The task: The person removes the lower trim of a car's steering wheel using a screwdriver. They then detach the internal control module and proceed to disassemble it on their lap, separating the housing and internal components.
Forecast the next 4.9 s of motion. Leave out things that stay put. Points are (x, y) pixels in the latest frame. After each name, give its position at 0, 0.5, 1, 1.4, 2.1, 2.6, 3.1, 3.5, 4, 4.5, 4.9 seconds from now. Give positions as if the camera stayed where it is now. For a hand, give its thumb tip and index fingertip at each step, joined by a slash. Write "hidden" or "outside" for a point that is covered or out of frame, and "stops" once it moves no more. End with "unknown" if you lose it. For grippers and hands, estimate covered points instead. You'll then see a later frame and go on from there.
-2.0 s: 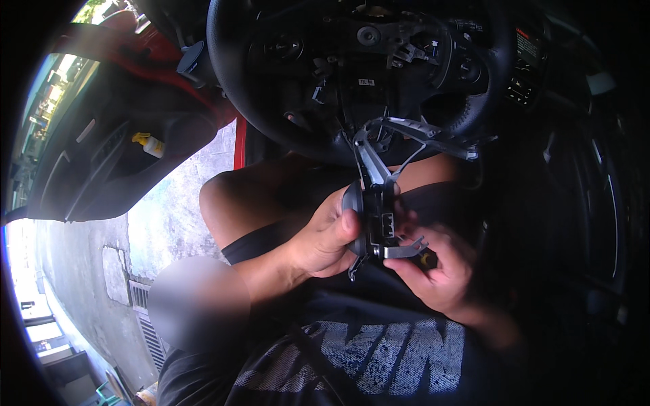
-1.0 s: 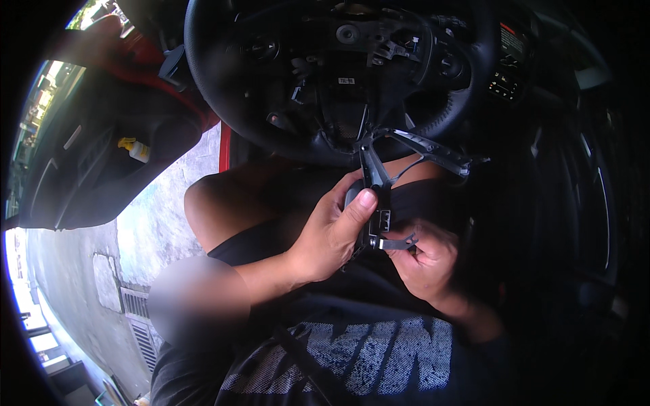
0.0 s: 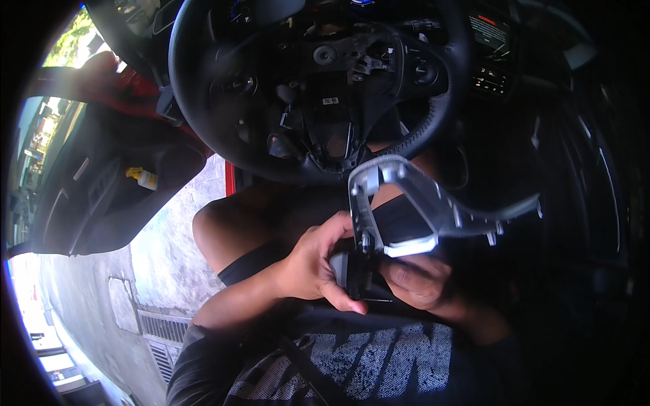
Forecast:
silver steering wheel trim with black control module: (366, 239) (381, 263) (269, 224) (296, 227) (315, 170) (280, 209) (243, 303) (224, 286) (237, 225) (245, 229) (245, 230)
small silver screw: hidden hidden hidden hidden hidden hidden (327, 310) (263, 293) (257, 241) (263, 234) (262, 235)
left hand: (360, 316)/(372, 227) (374, 309)/(384, 248) (284, 315)/(255, 202) (355, 277)/(295, 207) (353, 237)/(302, 189) (244, 208)/(297, 178) (205, 278)/(262, 271) (196, 260)/(232, 261) (207, 209)/(239, 200) (220, 209)/(248, 206) (221, 207)/(251, 211)
right hand: (385, 265)/(377, 260) (381, 270)/(384, 252) (530, 213)/(531, 207) (513, 214)/(512, 208) (466, 213)/(464, 214) (512, 187)/(513, 183) (324, 307)/(324, 309) (273, 292)/(255, 294) (263, 242)/(251, 239) (270, 232)/(259, 231) (272, 230)/(257, 232)

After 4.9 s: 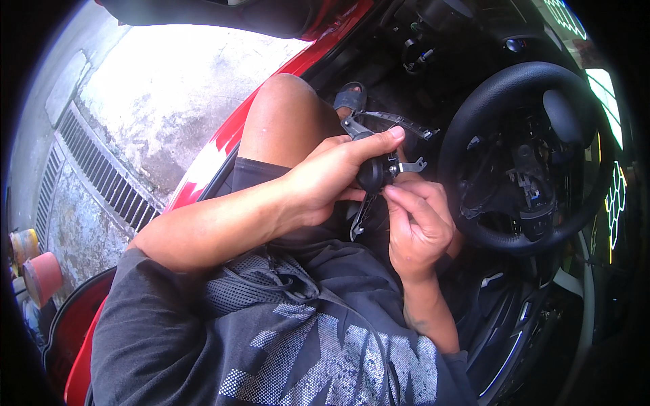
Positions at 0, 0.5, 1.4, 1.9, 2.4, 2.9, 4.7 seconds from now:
silver steering wheel trim with black control module: (378, 171) (381, 172) (376, 178) (369, 180) (369, 185) stops
black and yellow screwdriver: (404, 297) (404, 297) (404, 297) (426, 302) (508, 291) (520, 270) (514, 260)
left hand: (396, 130)/(398, 162) (400, 133)/(399, 164) (398, 140)/(393, 165) (393, 140)/(387, 152) (396, 154)/(387, 167) (398, 156)/(386, 165) (407, 164)/(386, 163)
right hand: (391, 194)/(391, 187) (392, 198)/(389, 191) (411, 316)/(424, 304) (427, 324)/(437, 309) (502, 317)/(528, 302) (518, 292)/(542, 282) (523, 283)/(545, 258)

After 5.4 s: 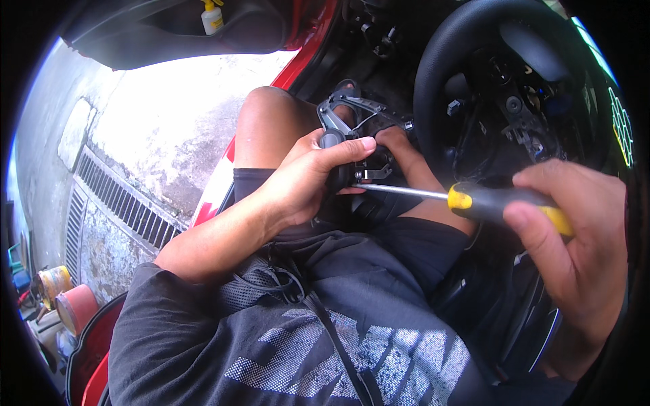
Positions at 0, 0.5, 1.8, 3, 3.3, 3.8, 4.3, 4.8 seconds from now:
black and yellow screwdriver: (458, 199) (424, 165) (432, 154) (437, 157) (435, 156) (428, 169) (442, 153) (424, 145)
left hand: (373, 141)/(360, 143) (366, 139)/(366, 149) (362, 128)/(366, 140) (367, 133)/(369, 143) (367, 130)/(370, 142) (363, 129)/(369, 141) (362, 124)/(369, 144) (359, 125)/(372, 143)
right hand: (511, 226)/(533, 174) (496, 182)/(508, 82) (497, 167)/(515, 91) (488, 161)/(522, 94) (502, 183)/(538, 99) (488, 236)/(540, 124) (523, 186)/(543, 87) (513, 152)/(524, 45)

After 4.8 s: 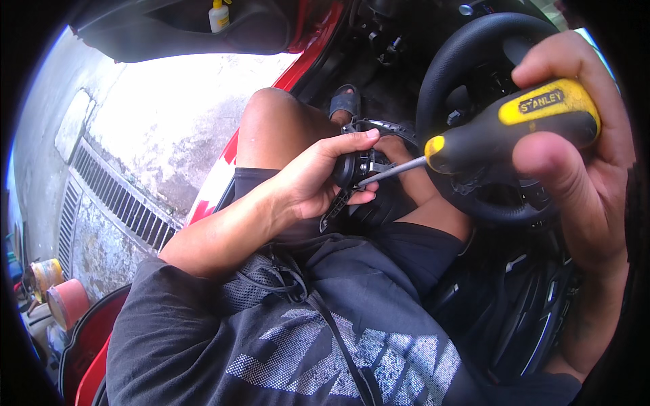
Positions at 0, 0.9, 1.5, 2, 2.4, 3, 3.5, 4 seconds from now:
silver steering wheel trim with black control module: (353, 165) (353, 171) (363, 173) (359, 170) (356, 166) (351, 164) (343, 152) (343, 150)
black and yellow screwdriver: (437, 156) (435, 148) (422, 153) (428, 148) (473, 170) (477, 267) (420, 298) (380, 238)
left hand: (368, 132)/(378, 150) (376, 142)/(376, 160) (382, 144)/(384, 160) (378, 140)/(379, 156) (371, 131)/(376, 149) (355, 122)/(373, 146) (325, 101)/(368, 144) (326, 100)/(374, 140)
right hand: (518, 168)/(533, 70) (492, 140)/(500, 68) (498, 161)/(487, 74) (517, 163)/(515, 68) (548, 195)/(556, 128) (510, 278)/(516, 260) (430, 289)/(440, 278) (375, 185)/(378, 164)

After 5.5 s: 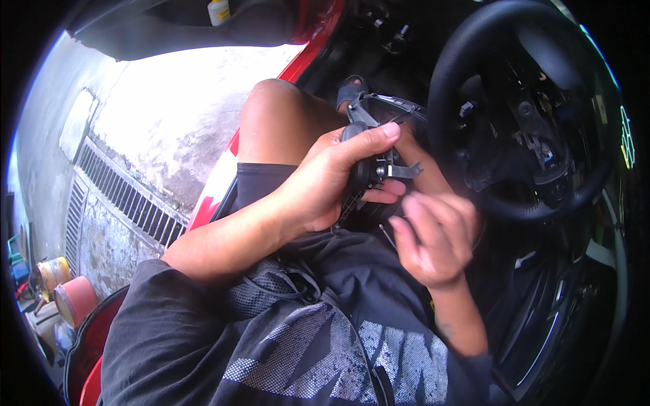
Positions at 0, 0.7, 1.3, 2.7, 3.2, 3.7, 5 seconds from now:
silver steering wheel trim with black control module: (368, 165) (367, 161) (361, 147) (333, 115) (286, 120) (252, 110) (255, 103)
left hand: (386, 121)/(397, 137) (385, 118)/(394, 133) (350, 110)/(375, 127) (305, 114)/(345, 87) (238, 131)/(293, 88) (215, 120)/(258, 86) (254, 114)/(265, 91)
right hand: (401, 213)/(406, 198) (382, 187)/(385, 181) (382, 174)/(386, 167) (391, 174)/(393, 163) (334, 174)/(337, 160) (304, 133)/(303, 123) (304, 126)/(306, 118)

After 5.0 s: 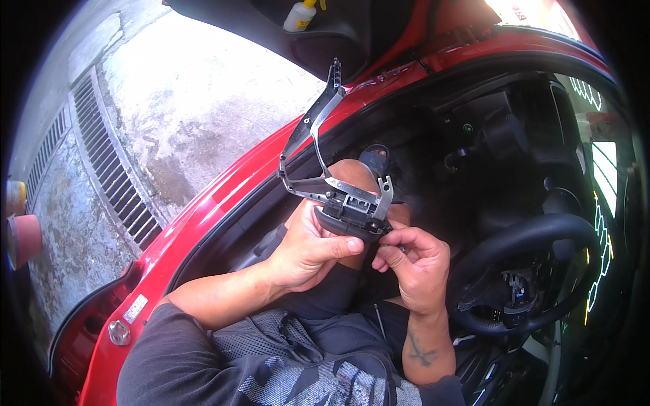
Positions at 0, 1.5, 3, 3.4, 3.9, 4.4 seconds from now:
silver steering wheel trim with black control module: (345, 203) (383, 257) (344, 255) stops
small silver screw: hidden hidden hidden hidden (387, 263) (374, 259)
left hand: (363, 241)/(370, 206) (371, 292)/(399, 250) (337, 279)/(353, 243) (339, 279)/(357, 245) stops
right hand: (379, 246)/(382, 238) (405, 293)/(400, 287) (368, 276)/(367, 271) (375, 275)/(378, 268) (386, 266)/(389, 260) (377, 264)/(382, 258)

